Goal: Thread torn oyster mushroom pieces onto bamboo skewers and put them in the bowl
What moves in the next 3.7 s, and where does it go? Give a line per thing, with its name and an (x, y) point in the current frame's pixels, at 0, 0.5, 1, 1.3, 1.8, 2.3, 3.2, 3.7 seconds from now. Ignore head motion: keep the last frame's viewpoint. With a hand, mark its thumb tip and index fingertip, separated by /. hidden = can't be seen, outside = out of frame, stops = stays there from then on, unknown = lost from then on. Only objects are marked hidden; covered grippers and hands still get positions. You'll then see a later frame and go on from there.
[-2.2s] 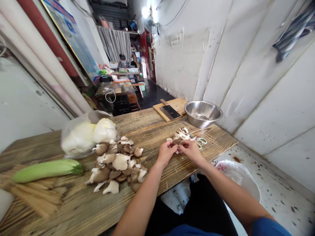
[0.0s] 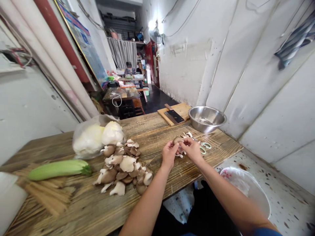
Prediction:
oyster mushroom: (178, 141) (181, 145) (183, 148) (174, 141) hidden hidden hidden hidden
oyster mushroom: hidden hidden hidden hidden hidden (136, 142) (177, 142) (181, 145)
left hand: (178, 143)/(177, 143) (182, 148)/(180, 149) (184, 151)/(183, 151) (178, 143)/(177, 143) (181, 149)/(181, 143) (189, 161)/(191, 154) (180, 145)/(179, 144) (182, 149)/(182, 150)
right hand: (180, 143)/(180, 143) (182, 148)/(183, 149) (184, 150)/(185, 154) (192, 140)/(193, 143) (165, 134)/(167, 133) (134, 143)/(136, 142) (182, 147)/(180, 146) (184, 150)/(184, 152)

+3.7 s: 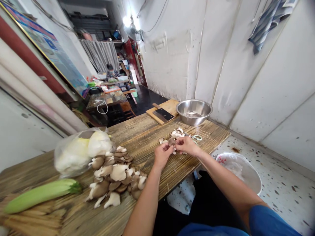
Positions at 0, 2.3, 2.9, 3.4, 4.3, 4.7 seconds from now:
oyster mushroom: hidden (123, 146) (164, 140) (167, 140) (165, 143) hidden
left hand: (173, 146)/(174, 146) (166, 143)/(167, 143) (167, 141)/(167, 141) (170, 143)/(169, 141) (172, 144)/(170, 145) (171, 142)/(167, 136)
right hand: (175, 147)/(176, 148) (124, 146)/(126, 146) (169, 145)/(168, 144) (170, 143)/(169, 142) (178, 139)/(177, 141) (172, 133)/(175, 131)

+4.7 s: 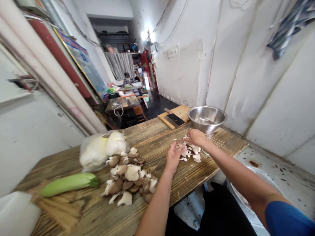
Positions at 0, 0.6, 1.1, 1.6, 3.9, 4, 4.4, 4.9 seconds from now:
oyster mushroom: hidden (133, 149) (154, 137) (177, 144) hidden hidden hidden hidden
oyster mushroom: hidden hidden hidden hidden (135, 155) (138, 155) (167, 142) (181, 144)
right hand: (183, 138)/(187, 137) (132, 150)/(134, 146) (156, 138)/(153, 136) (184, 149)/(179, 147) (136, 160)/(141, 159) (138, 157)/(143, 157) (168, 139)/(164, 138) (184, 141)/(180, 140)

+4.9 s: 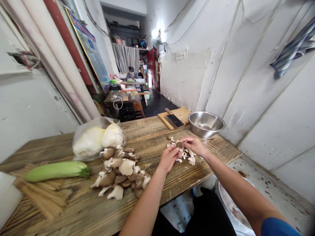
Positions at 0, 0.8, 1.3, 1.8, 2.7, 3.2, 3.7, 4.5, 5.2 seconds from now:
oyster mushroom: (180, 145) (179, 147) (181, 147) (181, 150) (184, 137) hidden hidden hidden hidden
oyster mushroom: hidden hidden hidden hidden hidden (132, 150) (141, 138) (178, 145) (181, 148)
left hand: (179, 148)/(179, 147) (181, 151)/(180, 149) (181, 152)/(180, 151) (181, 154)/(181, 154) (178, 147)/(178, 150) unknown
right hand: (182, 143)/(179, 141) (181, 151)/(182, 155) (182, 151)/(182, 154) (183, 153)/(184, 157) (184, 140)/(186, 142) (135, 153)/(133, 148) (142, 137)/(143, 139) (180, 148)/(180, 149) (182, 153)/(184, 155)

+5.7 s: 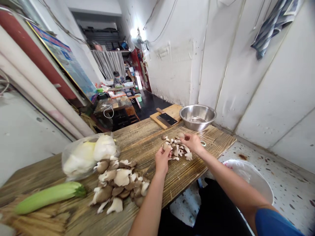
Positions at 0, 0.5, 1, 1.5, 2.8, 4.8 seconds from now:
oyster mushroom: hidden hidden hidden (144, 144) (169, 145) hidden
left hand: (171, 147)/(170, 148) (176, 148)/(171, 141) (175, 150)/(172, 143) (168, 148)/(166, 146) (171, 147)/(170, 148) unknown
right hand: (180, 140)/(182, 143) (166, 135)/(169, 137) (135, 167)/(132, 167) (147, 144)/(144, 143) (172, 148)/(174, 150) (137, 154)/(140, 157)

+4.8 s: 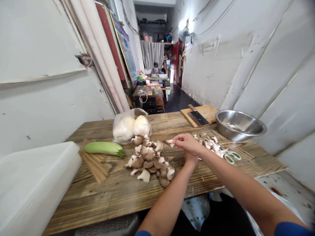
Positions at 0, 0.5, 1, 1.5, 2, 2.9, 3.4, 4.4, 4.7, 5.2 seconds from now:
oyster mushroom: (171, 142) (201, 143) (203, 146) (207, 152) (198, 141) hidden hidden hidden hidden hidden
oyster mushroom: hidden (177, 155) (177, 155) (177, 155) (177, 155) (175, 156) (205, 161) stops
right hand: (172, 142)/(172, 145) (205, 144)/(203, 148) (205, 149)/(206, 151) (211, 156)/(212, 159) (211, 140)/(211, 142) (178, 157)/(179, 159) (205, 163)/(204, 167) (206, 164)/(204, 166) (206, 166)/(207, 169) (207, 166)/(207, 167)

